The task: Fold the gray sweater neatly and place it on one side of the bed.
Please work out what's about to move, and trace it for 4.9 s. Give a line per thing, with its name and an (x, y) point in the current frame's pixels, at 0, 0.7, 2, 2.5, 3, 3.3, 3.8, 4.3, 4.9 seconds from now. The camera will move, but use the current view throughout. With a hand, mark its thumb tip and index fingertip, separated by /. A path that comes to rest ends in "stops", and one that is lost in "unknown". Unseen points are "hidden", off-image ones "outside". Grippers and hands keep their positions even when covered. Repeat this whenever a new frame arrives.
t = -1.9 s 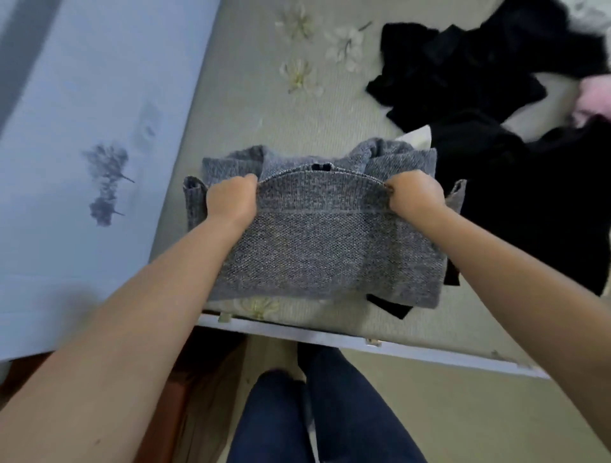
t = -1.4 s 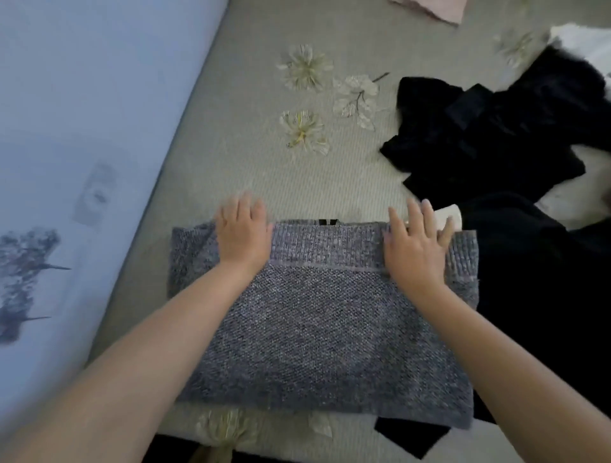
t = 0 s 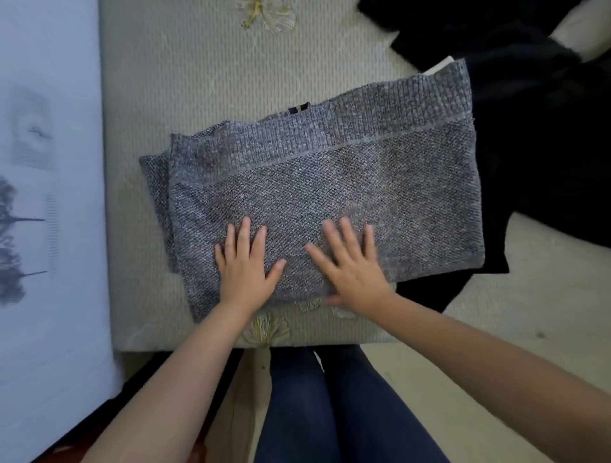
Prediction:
gray knit sweater: (320, 196) (402, 253) (417, 260) (453, 252) (467, 266) (497, 272) outside outside hidden
left hand: (281, 257)/(260, 224) (328, 231)/(325, 219) (329, 202)/(377, 209) (395, 218)/(406, 227) (428, 238)/(435, 231) (464, 241)/(468, 237) outside unknown
right hand: (322, 300)/(305, 236) (504, 315)/(473, 310) (326, 310)/(345, 289) (411, 345)/(426, 309) (344, 332)/(402, 330) (417, 375)/(452, 350) outside unknown

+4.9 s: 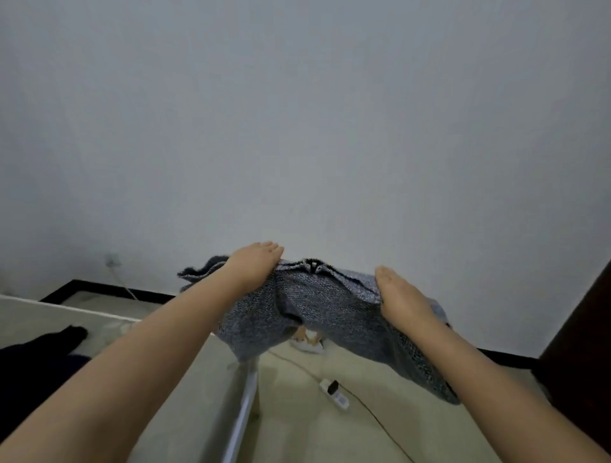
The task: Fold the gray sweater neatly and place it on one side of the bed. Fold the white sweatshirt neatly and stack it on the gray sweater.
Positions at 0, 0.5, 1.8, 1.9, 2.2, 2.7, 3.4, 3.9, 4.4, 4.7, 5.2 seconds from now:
gray knit sweater: (320, 307) (267, 227) (79, 233) (56, 231) outside outside outside outside outside stops
left hand: (262, 255)/(285, 234) (220, 196)/(229, 187) (25, 211)/(20, 203) outside outside outside outside outside outside outside outside
right hand: (394, 292)/(377, 260) (302, 202)/(289, 193) (96, 199)/(80, 202) (76, 196)/(58, 199) (9, 186)/outside outside outside outside outside outside outside

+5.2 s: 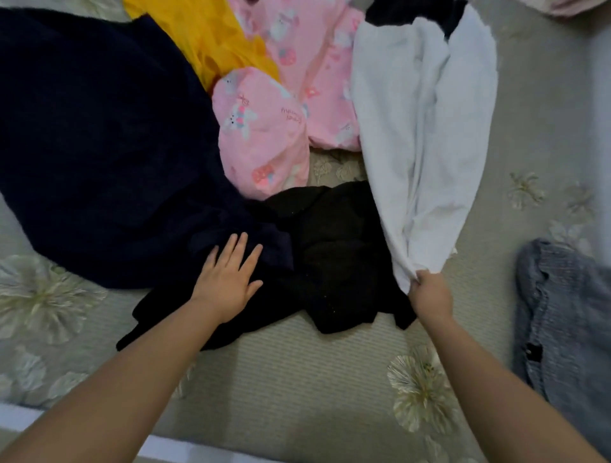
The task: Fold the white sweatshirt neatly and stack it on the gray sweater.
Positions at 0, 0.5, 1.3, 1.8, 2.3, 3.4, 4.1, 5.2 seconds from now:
white sweatshirt with lettering: (420, 134) (420, 175) (406, 223) (413, 207) (506, 131) (405, 239) (277, 237) (267, 246)
left hand: (261, 276)/(256, 237) (276, 275)/(274, 239) (395, 401)/(396, 401) (399, 304)/(385, 307) unknown
right hand: (415, 284)/(415, 281) (414, 342)/(409, 339) (467, 383)/(443, 356) (496, 342)/(492, 350) outside unknown

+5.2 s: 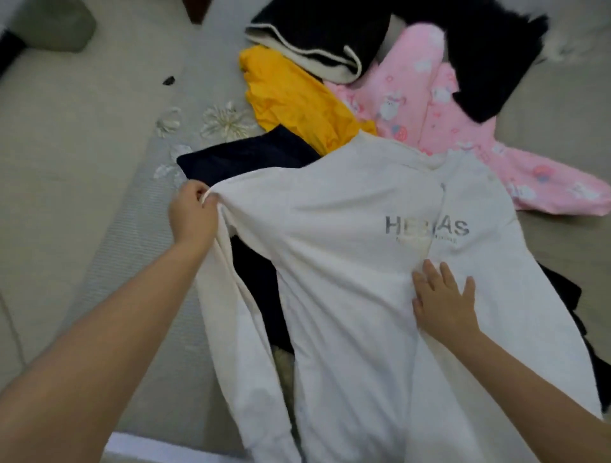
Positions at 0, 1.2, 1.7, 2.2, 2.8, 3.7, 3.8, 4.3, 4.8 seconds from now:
white sweatshirt with lettering: (411, 296) (407, 303) (459, 291) (427, 260) (416, 277) (418, 232) (411, 241) stops
left hand: (209, 193)/(206, 190) (425, 328)/(408, 295) (492, 262)/(466, 236) (504, 234)/(490, 208) (366, 135)/(353, 132) (340, 99)/(334, 117) (341, 120)/(333, 133) (356, 130)/(350, 125) (512, 269)/(486, 255)
right hand: (413, 293)/(414, 265) (550, 338)/(574, 346) outside outside (466, 164)/(469, 161) (497, 133)/(497, 147) (488, 145)/(491, 155) (496, 154)/(490, 158) outside

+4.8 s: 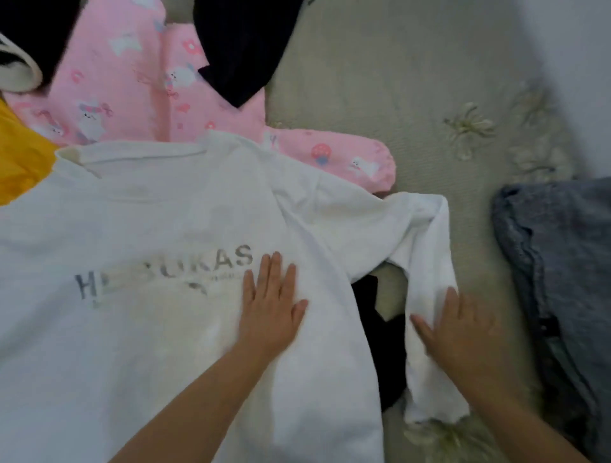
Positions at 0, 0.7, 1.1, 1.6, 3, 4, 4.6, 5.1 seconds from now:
white sweatshirt with lettering: (162, 325) (192, 342) (211, 376) (206, 360) (215, 334) (223, 322) (210, 321) (208, 307)
left hand: (301, 306)/(283, 286) (318, 333)/(340, 299) (319, 338)/(344, 304) (75, 439)/(68, 394) (47, 235)/(11, 241) (86, 233)/(86, 239) (40, 222)/(35, 205) (183, 229)/(169, 243)
right hand: (411, 303)/(447, 302) (497, 284)/(518, 268) (541, 275)/(525, 269) (235, 332)/(227, 299) (285, 290)/(280, 247) (329, 190)/(320, 178) (313, 185)/(303, 192) (332, 169)/(344, 170)

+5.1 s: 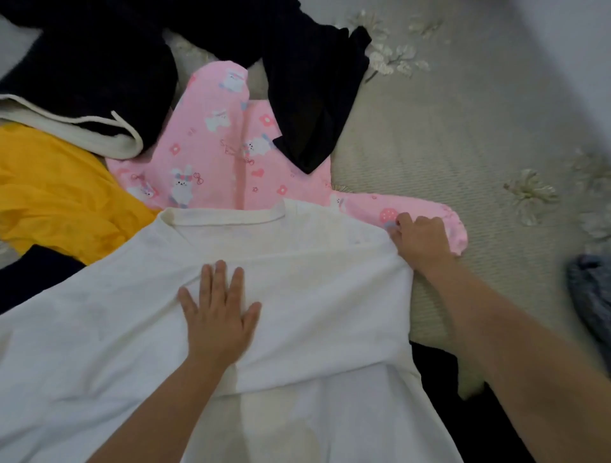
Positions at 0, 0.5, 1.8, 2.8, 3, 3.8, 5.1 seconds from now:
white sweatshirt with lettering: (263, 368) (271, 371) (324, 376) (253, 400) (232, 402) (215, 420) (266, 455)
left hand: (260, 293)/(236, 302) (272, 297)/(264, 271) (396, 234)/(384, 227) (147, 303)/(112, 308) (110, 293)/(113, 301) outside (231, 394)/(232, 362)
right hand: (396, 235)/(408, 236) (410, 261)/(419, 249) (419, 368)/(415, 381) (306, 398)/(283, 361) (313, 408)/(290, 361) outside/(99, 421) (367, 433)/(371, 395)

